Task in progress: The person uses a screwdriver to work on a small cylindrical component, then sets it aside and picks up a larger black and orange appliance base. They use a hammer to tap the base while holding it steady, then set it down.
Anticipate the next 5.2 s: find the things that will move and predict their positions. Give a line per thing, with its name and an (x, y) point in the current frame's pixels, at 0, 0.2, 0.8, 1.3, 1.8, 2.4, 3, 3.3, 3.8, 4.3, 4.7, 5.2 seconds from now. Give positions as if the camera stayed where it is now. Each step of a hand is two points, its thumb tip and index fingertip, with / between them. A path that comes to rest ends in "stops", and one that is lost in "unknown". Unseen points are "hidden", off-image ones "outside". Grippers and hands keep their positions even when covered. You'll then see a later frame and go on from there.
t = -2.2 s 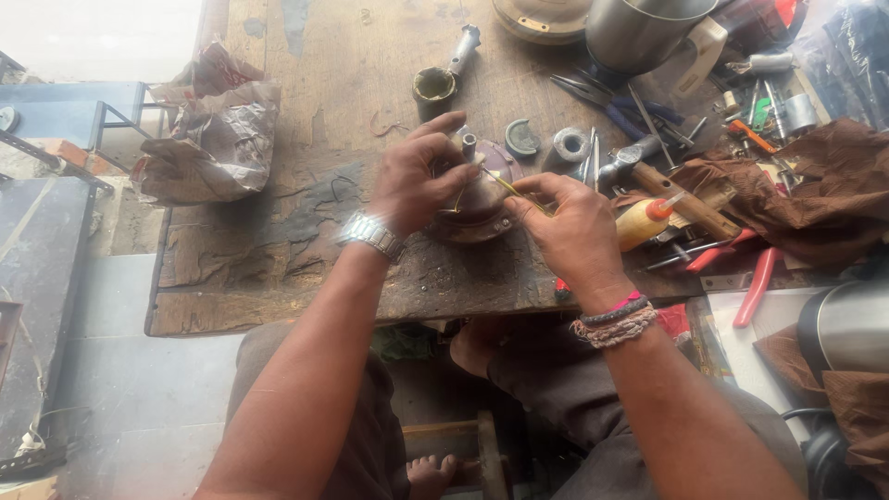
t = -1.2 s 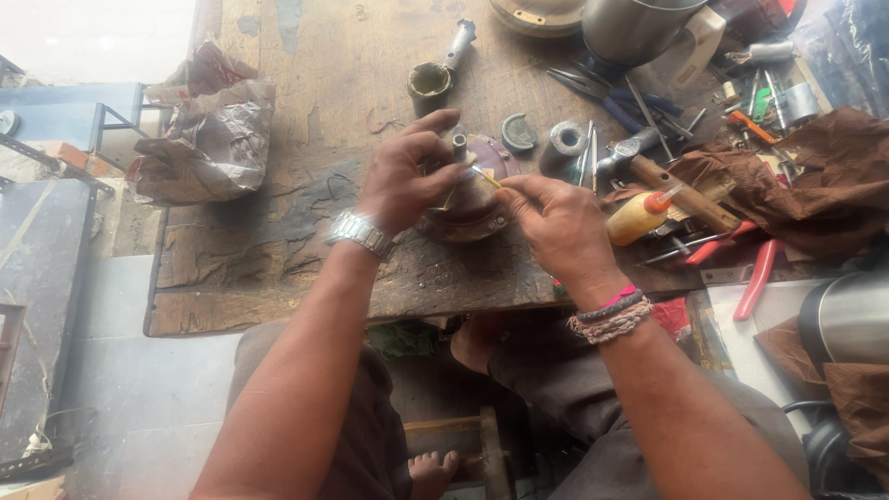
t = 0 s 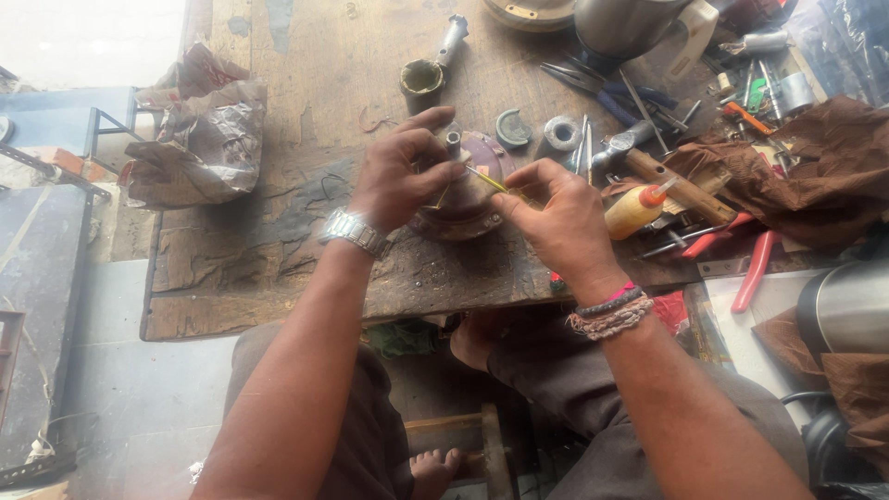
right hand: (492, 195)/(508, 181) (500, 190)/(504, 190) (501, 195)/(506, 177) (498, 197)/(505, 176) (492, 193)/(502, 177) (486, 189)/(501, 185) (498, 189)/(501, 191) (492, 203)/(500, 185) (490, 207)/(496, 191) (490, 214)/(494, 199) (496, 215)/(503, 201) (493, 215)/(495, 208)

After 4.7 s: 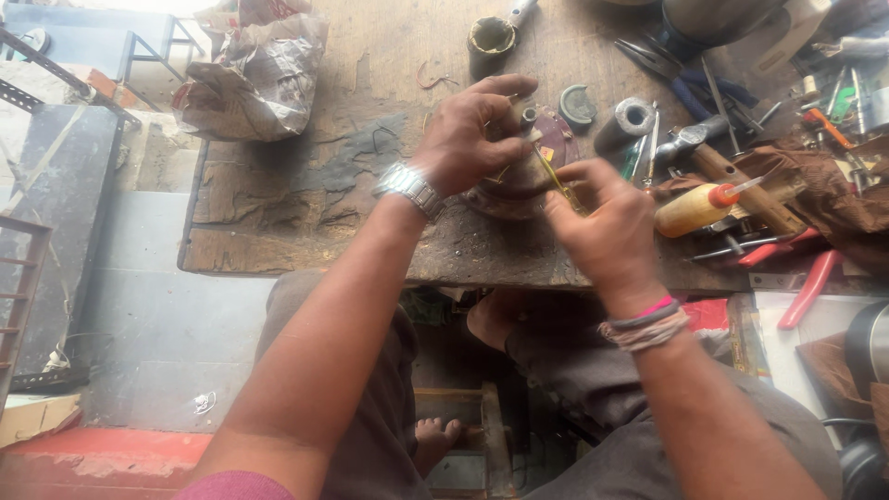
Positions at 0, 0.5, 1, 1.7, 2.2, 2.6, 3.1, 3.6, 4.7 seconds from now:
small yellow screwdriver: (556, 179) (553, 181) (555, 189) (550, 184) (549, 177) (547, 174) (574, 181) (566, 180) (561, 181)
left hand: (524, 145)/(510, 145) (525, 146)/(510, 148) (524, 148)/(506, 150) (519, 146)/(504, 148) (522, 145)/(504, 148) (521, 143)/(505, 146) (512, 120)/(500, 109) (484, 178)/(474, 160) (515, 189)/(505, 183)
right hand: (554, 193)/(564, 180) (550, 193)/(553, 187) (561, 177)/(554, 186) (562, 174)/(551, 178) (548, 184)/(555, 177) (550, 179)/(546, 171) (571, 195)/(563, 181) (517, 193)/(529, 185) (530, 182)/(528, 185)

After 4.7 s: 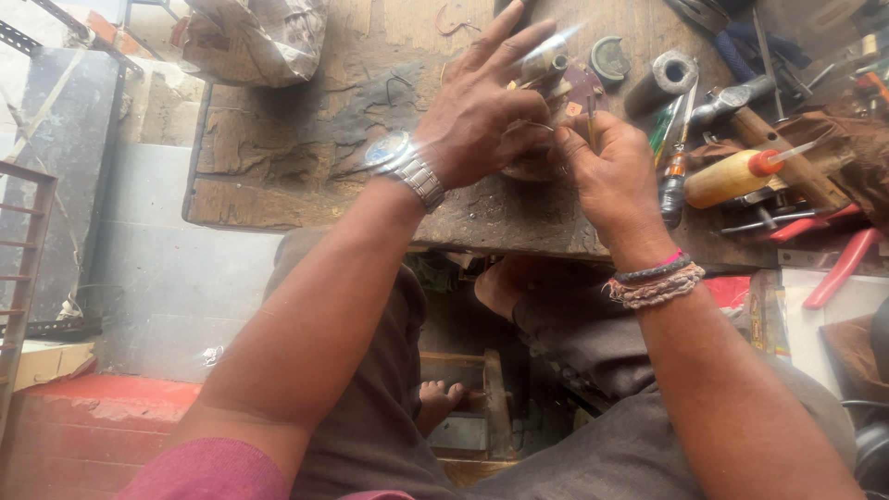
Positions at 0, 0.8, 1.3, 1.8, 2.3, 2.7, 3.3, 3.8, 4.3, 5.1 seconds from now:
small yellow screwdriver: (593, 131) (598, 127) (593, 128) (590, 129) (609, 123) (593, 131) (586, 129) (585, 127) stops
left hand: (541, 139)/(530, 132) (525, 109)/(514, 113) (528, 112)/(515, 115) (528, 105)/(515, 112) (543, 94)/(526, 95) (544, 90)/(529, 94) stops
right hand: (559, 130)/(555, 136) (559, 132)/(560, 113) (556, 137)/(559, 106) (551, 139)/(556, 106) (581, 153)/(581, 107) (583, 152)/(594, 111) (584, 150)/(590, 118) (592, 126)/(588, 132) (576, 128)/(591, 116) (571, 141)/(586, 101)

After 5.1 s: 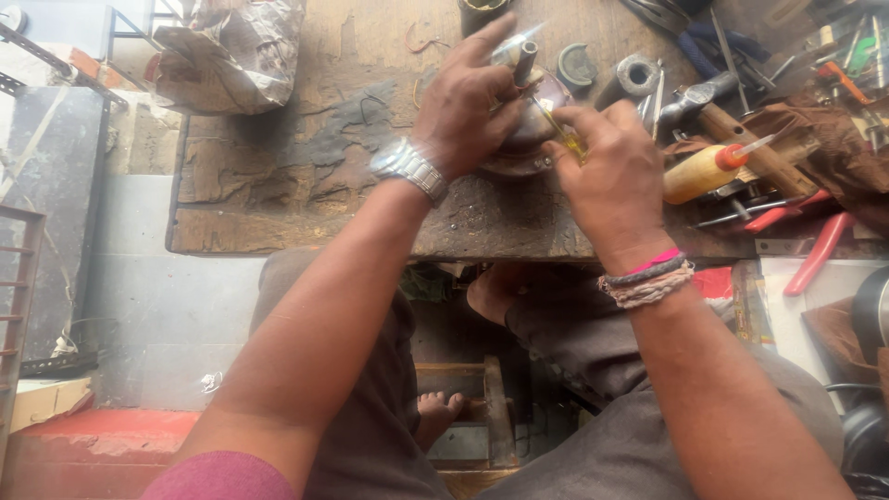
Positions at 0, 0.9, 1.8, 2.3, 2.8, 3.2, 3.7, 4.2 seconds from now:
small yellow screwdriver: (557, 126) (566, 124) (553, 117) (558, 119) (556, 119) (557, 119) (577, 107) (560, 103)
right hand: (548, 145)/(559, 107) (563, 141)/(567, 113) (549, 129)/(560, 101) (556, 136)/(567, 107) (566, 141)/(561, 105) (552, 141)/(558, 107) (566, 129)/(573, 105) (535, 122)/(542, 69)

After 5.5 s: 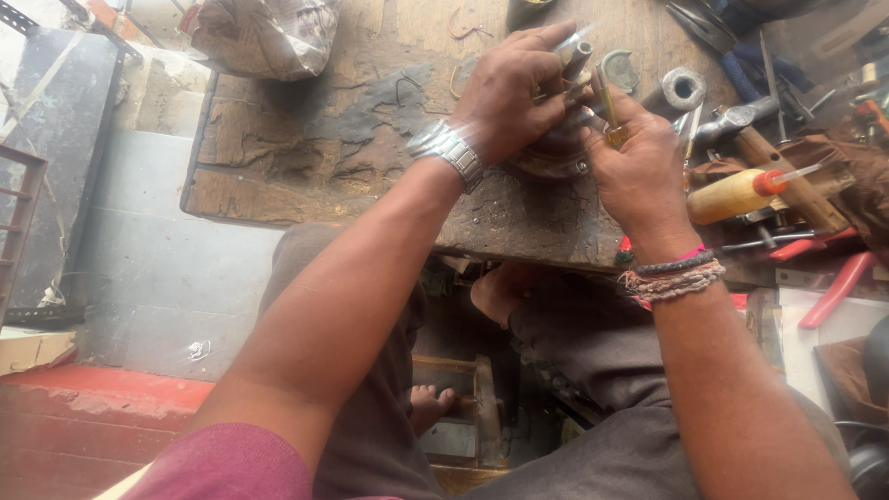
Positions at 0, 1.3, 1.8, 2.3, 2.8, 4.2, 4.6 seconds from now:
small yellow screwdriver: (608, 107) (606, 130) (611, 132) (612, 131) (607, 125) (580, 138) (581, 140)
left hand: (563, 92)/(544, 96) (559, 94)/(544, 97) (559, 97)/(546, 100) (559, 96)/(547, 98) (554, 109)/(539, 114) (563, 134)/(557, 128) (567, 141)/(543, 133)
right hand: (580, 127)/(589, 72) (593, 148)/(602, 116) (598, 149)/(609, 116) (618, 127)/(606, 159) (610, 121)/(637, 108) (580, 138)/(581, 122) (578, 144)/(590, 141)

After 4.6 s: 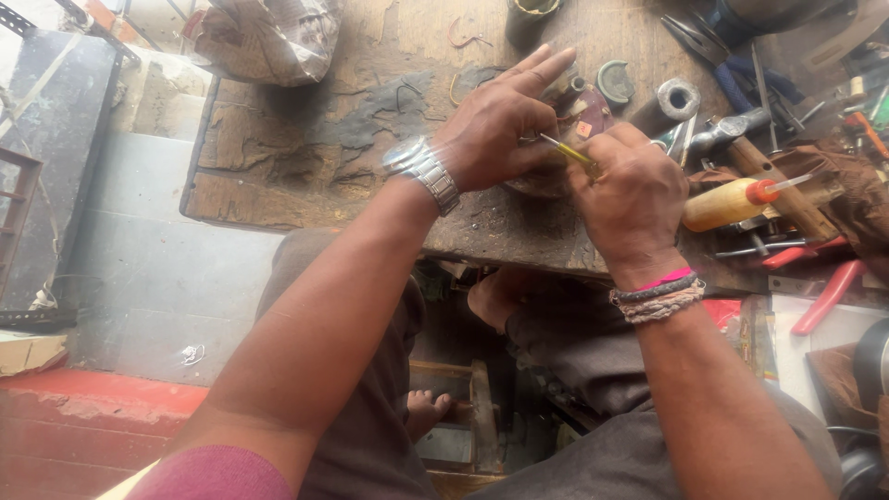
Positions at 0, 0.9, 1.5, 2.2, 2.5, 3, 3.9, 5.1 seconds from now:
small yellow screwdriver: (574, 154) (605, 132) (606, 133) (610, 130) (610, 124) (602, 125) (604, 150) (595, 141)
left hand: (561, 155)/(537, 146) (541, 128)/(532, 131) (545, 126)/(537, 128) (554, 120)/(542, 124) (556, 117)/(541, 125) (563, 132)/(540, 131) (559, 125)/(551, 119) (554, 120)/(541, 121)
right hand: (571, 158)/(582, 155) (572, 151)/(581, 112) (575, 151)/(582, 111) (579, 147)/(585, 105) (580, 144)/(586, 106) (577, 152)/(585, 106) (599, 169)/(612, 143) (595, 154)/(615, 152)

